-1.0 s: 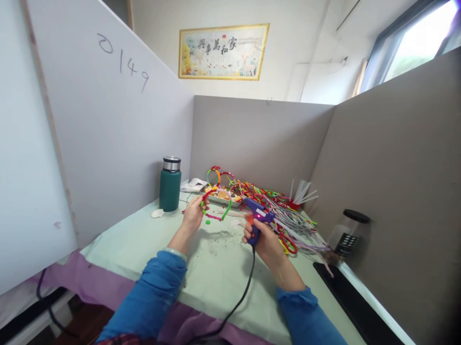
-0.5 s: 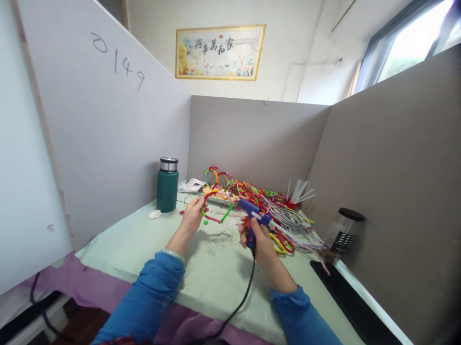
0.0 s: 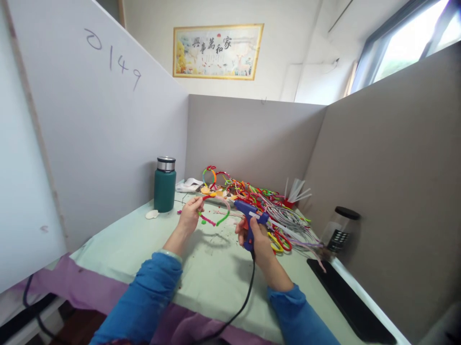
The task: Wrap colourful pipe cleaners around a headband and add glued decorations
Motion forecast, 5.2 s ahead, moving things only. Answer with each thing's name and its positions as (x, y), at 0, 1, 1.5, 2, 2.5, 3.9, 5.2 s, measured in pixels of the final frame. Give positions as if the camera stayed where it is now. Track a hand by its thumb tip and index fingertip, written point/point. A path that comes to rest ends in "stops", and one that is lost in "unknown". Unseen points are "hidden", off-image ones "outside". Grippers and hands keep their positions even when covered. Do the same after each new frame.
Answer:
blue hot glue gun: (251, 217) (247, 219) (246, 218) (246, 217) (246, 217) (222, 245) (222, 245)
small green pom-pom: (204, 222) (204, 222) (204, 222) (204, 222) (204, 222) (234, 208) (228, 209)
right hand: (252, 218)/(240, 226) (247, 219)/(238, 230) (246, 219)/(238, 230) (246, 218)/(238, 230) (243, 220)/(237, 232) (236, 208)/(236, 208) (229, 208)/(229, 206)

